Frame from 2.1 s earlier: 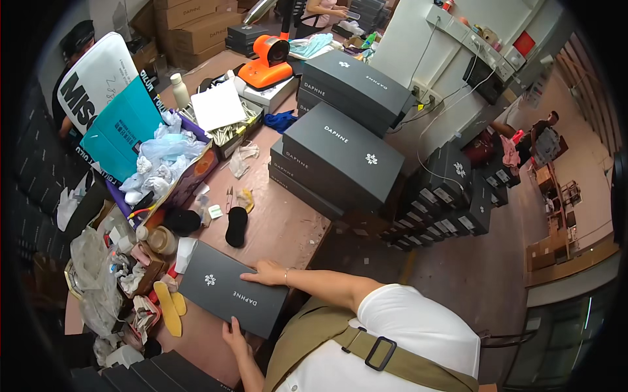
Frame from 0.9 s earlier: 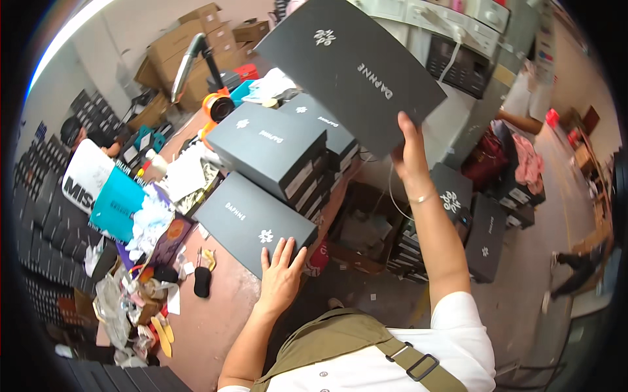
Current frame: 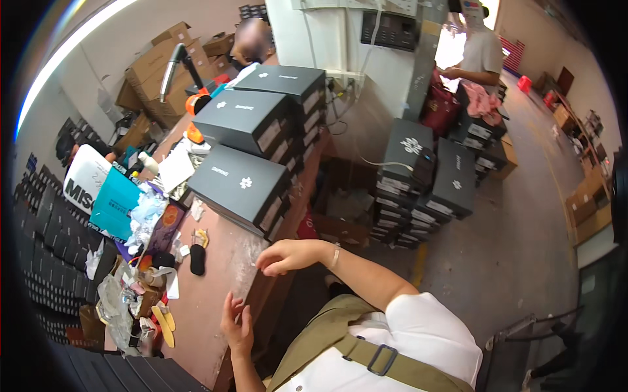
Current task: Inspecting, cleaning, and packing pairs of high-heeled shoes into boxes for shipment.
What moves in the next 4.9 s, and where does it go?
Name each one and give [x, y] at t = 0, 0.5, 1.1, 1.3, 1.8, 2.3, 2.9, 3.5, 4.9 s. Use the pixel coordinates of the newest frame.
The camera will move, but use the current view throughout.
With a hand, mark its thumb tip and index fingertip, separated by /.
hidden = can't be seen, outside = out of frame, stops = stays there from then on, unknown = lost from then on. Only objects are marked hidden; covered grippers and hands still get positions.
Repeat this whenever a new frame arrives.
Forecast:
dark gray shoebox base: hidden hidden hidden hidden [84, 372] [217, 329] [202, 312] stops
dark gray shoebox lid: hidden hidden hidden hidden hidden [212, 327] [188, 321] [178, 356] [178, 356]
white fabric shoe bag: hidden hidden hidden hidden hidden hidden hidden [219, 313] [156, 353]
left hand: [247, 309]/[232, 293] [263, 354]/[252, 345] [273, 356]/[252, 353] [266, 371]/[248, 372] [216, 382]/[200, 383] [213, 351]/[219, 343] [185, 346]/[186, 342] [204, 306]/[203, 298] [160, 370]/[153, 365]
right hand: [268, 274]/[260, 269] [233, 312]/[226, 308] [148, 378]/[128, 376] unknown

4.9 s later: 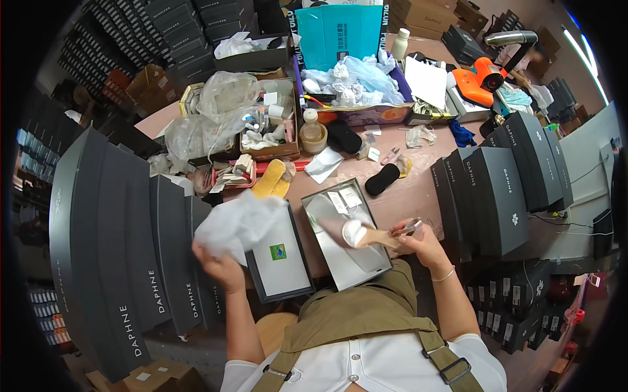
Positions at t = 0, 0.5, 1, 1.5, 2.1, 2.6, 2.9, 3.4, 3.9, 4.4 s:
pink high-heeled shoe: [368, 235] [316, 262] [322, 270] [311, 266] [314, 268] [314, 267] [331, 293] [320, 281] [324, 280] [308, 280]
white fabric shoe bag: [240, 223] [252, 230] stops
white toe insert: [353, 233] [309, 246] [309, 250] [340, 229] [338, 233] [338, 233] [338, 233] [335, 228] [315, 268] [304, 265]
left hand: [222, 244]/[218, 232] [285, 250]/[320, 247] [288, 258]/[315, 251] [285, 255]/[310, 250] [291, 226]/[305, 229] [297, 224]/[301, 214] [306, 248]/[306, 237] [295, 270]/[327, 266] [298, 264]/[320, 257] [308, 270]/[317, 266]
right hand: [397, 238]/[394, 227] [329, 266]/[328, 248] [312, 264]/[314, 256] [318, 267]/[316, 251] [293, 260]/[306, 261] [301, 282]/[308, 269] [318, 294]/[311, 286] [343, 241]/[339, 237] [329, 281]/[324, 273] [334, 260]/[324, 242]

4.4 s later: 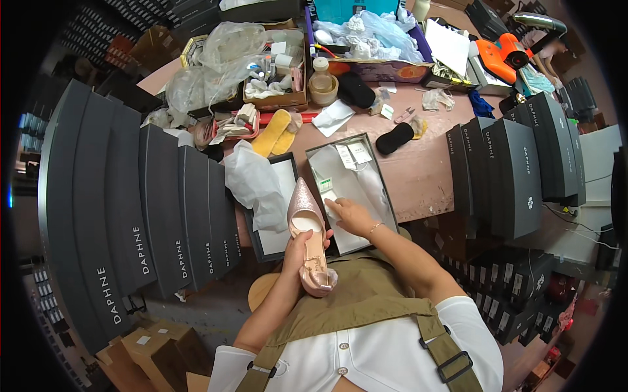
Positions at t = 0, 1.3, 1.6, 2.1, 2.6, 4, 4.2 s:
pink high-heeled shoe: [309, 240] [342, 238] [304, 200] [286, 174] stops
pink high-heeled shoe: hidden hidden hidden hidden hidden [428, 193] [426, 158]
white fabric shoe bag: [368, 188] [368, 188] [368, 188] [355, 174] [362, 155] [313, 198] [351, 151]
white toe insert: [306, 222] [326, 210] [293, 189] hidden hidden hidden hidden
white toe insert: hidden hidden hidden hidden hidden [404, 180] [417, 141]
clear plastic toe support: [332, 207] [327, 208] [293, 188] hidden hidden hidden hidden
left hand: [310, 228]/[319, 225] [312, 216]/[342, 222] [290, 193]/[271, 180] [344, 189]/[348, 180] [355, 217]/[357, 200] [277, 215]/[281, 203] [331, 205]/[332, 191]
right hand: [338, 220]/[329, 200] [326, 218]/[330, 179] [347, 212]/[355, 180] [368, 196]/[370, 178] [398, 166]/[402, 148] [458, 197]/[443, 193] [438, 184]/[434, 175]

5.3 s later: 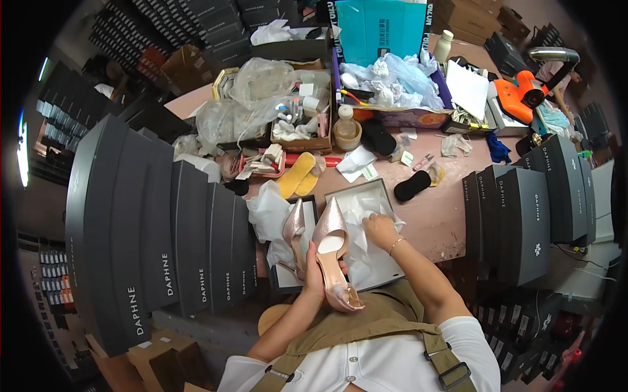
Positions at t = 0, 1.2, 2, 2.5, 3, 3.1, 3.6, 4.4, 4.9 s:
pink high-heeled shoe: [332, 255] [332, 253] [340, 283] [350, 280] [350, 285] [350, 282] [341, 273] [352, 267] [332, 261]
white toe insert: [331, 243] [359, 201] [359, 201] [359, 201] [359, 201] [359, 201] [359, 201] [347, 246] [329, 247]
left hand: [306, 241]/[338, 244] [307, 252]/[324, 238] [319, 233]/[329, 232] [332, 223]/[347, 225] [340, 229]/[352, 227] [335, 226]/[351, 225] [309, 242]/[346, 239] [339, 259]/[360, 257] [323, 252]/[343, 249]
right hand: [367, 228]/[369, 223] [314, 247]/[320, 238] [323, 271]/[321, 270] [339, 258]/[340, 242] [343, 266]/[351, 249] [337, 262]/[347, 251] [373, 239]/[368, 226] [344, 263]/[341, 255] [344, 279]/[342, 271]

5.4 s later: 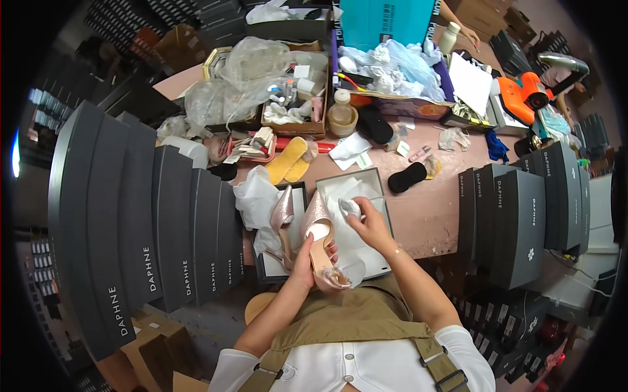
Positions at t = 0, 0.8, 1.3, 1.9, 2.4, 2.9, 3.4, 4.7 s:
pink high-heeled shoe: [284, 225] [288, 221] [304, 231] [317, 207] [326, 237] [330, 246] [325, 240] [283, 195]
pink high-heeled shoe: [321, 241] [353, 229] [353, 231] [374, 209] [365, 240] [368, 243] [361, 238] [421, 254]
white toe insert: [318, 231] [358, 218] [354, 224] hidden hidden hidden hidden hidden
clear plastic toe support: [349, 207] [358, 216] [354, 222] hidden hidden hidden hidden hidden
left hand: [305, 233]/[326, 235] [294, 239]/[290, 233] [291, 246]/[294, 234] [316, 240]/[322, 236] [334, 254]/[345, 246] [335, 244]/[348, 233] [330, 250]/[343, 237] [352, 195]/[355, 177]
right hand: [349, 219]/[351, 203] [361, 223]/[372, 196] [358, 254]/[346, 246] [373, 240]/[369, 229] [366, 254]/[360, 254] [371, 235]/[354, 235] [364, 241]/[349, 235] [425, 293]/[417, 253]

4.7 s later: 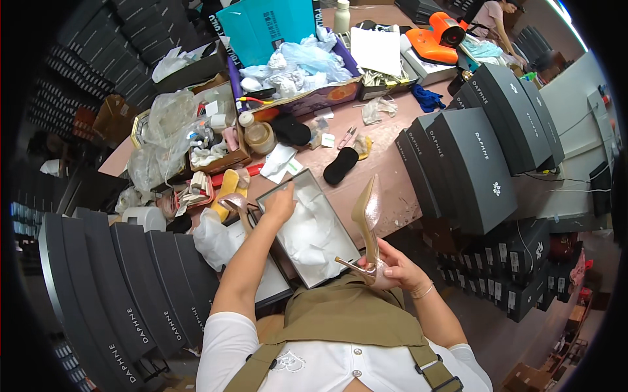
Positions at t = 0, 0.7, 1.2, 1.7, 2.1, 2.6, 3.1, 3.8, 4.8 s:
pink high-heeled shoe: [370, 235] [370, 275] [401, 332] [433, 304] [443, 314] [444, 304] [442, 305] [337, 273] [379, 264]
white fabric shoe bag: [309, 233] [302, 222] [335, 226] [400, 275] [434, 292] [453, 303] [454, 308] [335, 269] [375, 262]
left hand: [296, 203]/[294, 186] [280, 184]/[278, 184] [302, 249]/[306, 236] [370, 304]/[381, 289] [411, 322]/[426, 305] [433, 354]/[452, 342] [435, 363]/[460, 353] [318, 293]/[316, 272] [304, 220]/[306, 219]
right hand: [386, 272]/[368, 235] [377, 313]/[366, 274] [431, 359]/[382, 330] [452, 307]/[429, 306] [467, 323]/[434, 318] [431, 319]/[436, 303] [430, 314]/[433, 297] [327, 313]/[316, 297] [392, 277]/[374, 270]

